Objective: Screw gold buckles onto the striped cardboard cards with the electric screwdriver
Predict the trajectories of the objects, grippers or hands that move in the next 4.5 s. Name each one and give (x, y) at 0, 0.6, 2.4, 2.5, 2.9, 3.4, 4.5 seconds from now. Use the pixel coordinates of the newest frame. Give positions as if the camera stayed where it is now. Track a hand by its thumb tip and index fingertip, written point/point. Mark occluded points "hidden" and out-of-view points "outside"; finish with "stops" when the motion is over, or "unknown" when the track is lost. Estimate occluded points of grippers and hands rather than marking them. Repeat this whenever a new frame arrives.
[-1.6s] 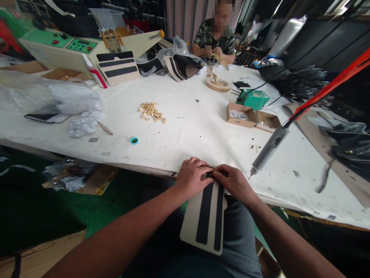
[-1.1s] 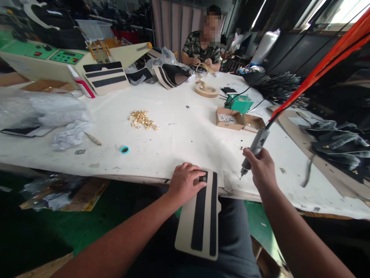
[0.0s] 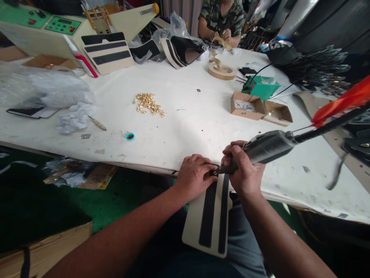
beige and black striped card: (208, 212) (207, 212) hidden hidden (210, 208) (217, 213) (215, 222)
grey electric screwdriver: (263, 149) (261, 149) (269, 144) (271, 147) (275, 147) stops
right hand: (233, 147)/(234, 146) (229, 148)/(228, 153) (267, 129)/(252, 137) (268, 131)/(258, 136) (257, 181)/(253, 176) (221, 207)/(218, 186) (218, 199)/(221, 196)

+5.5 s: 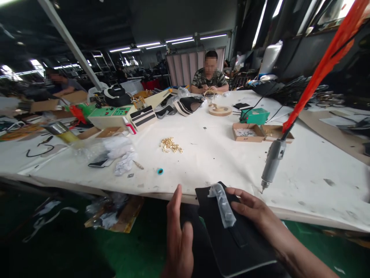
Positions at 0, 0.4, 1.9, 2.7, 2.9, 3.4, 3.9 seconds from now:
beige and black striped card: (234, 230) (195, 225) hidden (261, 268) (259, 269) (252, 261) (246, 250)
small gold buckle: hidden hidden (207, 193) (257, 242) (254, 245) (247, 242) (243, 236)
left hand: (190, 217)/(182, 190) (187, 242)/(192, 229) unknown
right hand: (232, 201)/(225, 189) (194, 187)/(193, 192) (205, 187)/(205, 194) (259, 246)/(255, 248) (257, 250)/(253, 254) (248, 245)/(246, 245) (245, 236)/(243, 240)

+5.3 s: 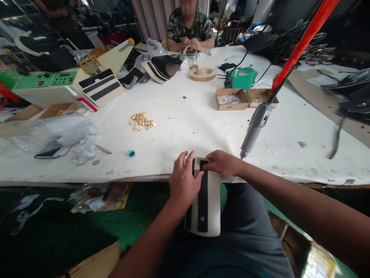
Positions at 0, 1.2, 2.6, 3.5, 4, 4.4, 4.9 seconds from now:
beige and black striped card: (204, 198) (206, 191) (203, 199) (201, 205) (200, 205) (201, 201) (202, 201)
left hand: (199, 172)/(195, 153) (205, 168)/(202, 161) (205, 173)/(204, 165) stops
right hand: (205, 167)/(213, 169) (252, 147)/(248, 150) (273, 124)/(271, 126) (204, 169)/(205, 172) (204, 168)/(205, 169) (221, 161)/(224, 163) (235, 132)/(239, 135)

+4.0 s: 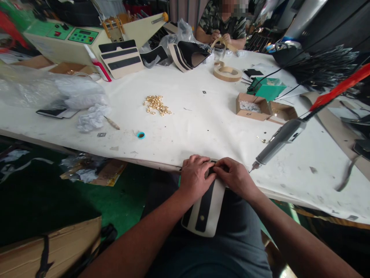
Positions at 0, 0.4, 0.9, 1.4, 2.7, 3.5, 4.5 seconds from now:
grey electric screwdriver: (280, 141) (280, 141) (280, 144) (255, 143) (251, 143) (248, 142) (248, 142)
right hand: (215, 168)/(215, 169) (239, 165)/(239, 168) (262, 140)/(262, 144) (223, 147)/(227, 156) (220, 149)/(224, 158) (216, 153)/(221, 157) (217, 152)/(221, 160)

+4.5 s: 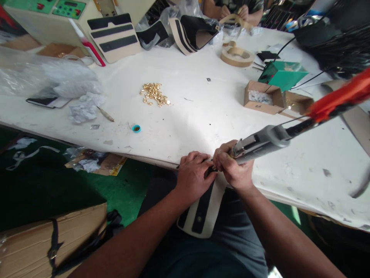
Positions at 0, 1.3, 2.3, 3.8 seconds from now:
beige and black striped card: (202, 204) (206, 202) (220, 227) (222, 236)
grey electric screwdriver: (257, 144) (316, 153) stops
left hand: (216, 171)/(216, 164) (211, 174)/(209, 172) (224, 195)/(222, 184) (222, 195)/(223, 185)
right hand: (219, 153)/(222, 162) (271, 192)/(263, 182) (236, 204)/(236, 198) (238, 211)/(249, 197)

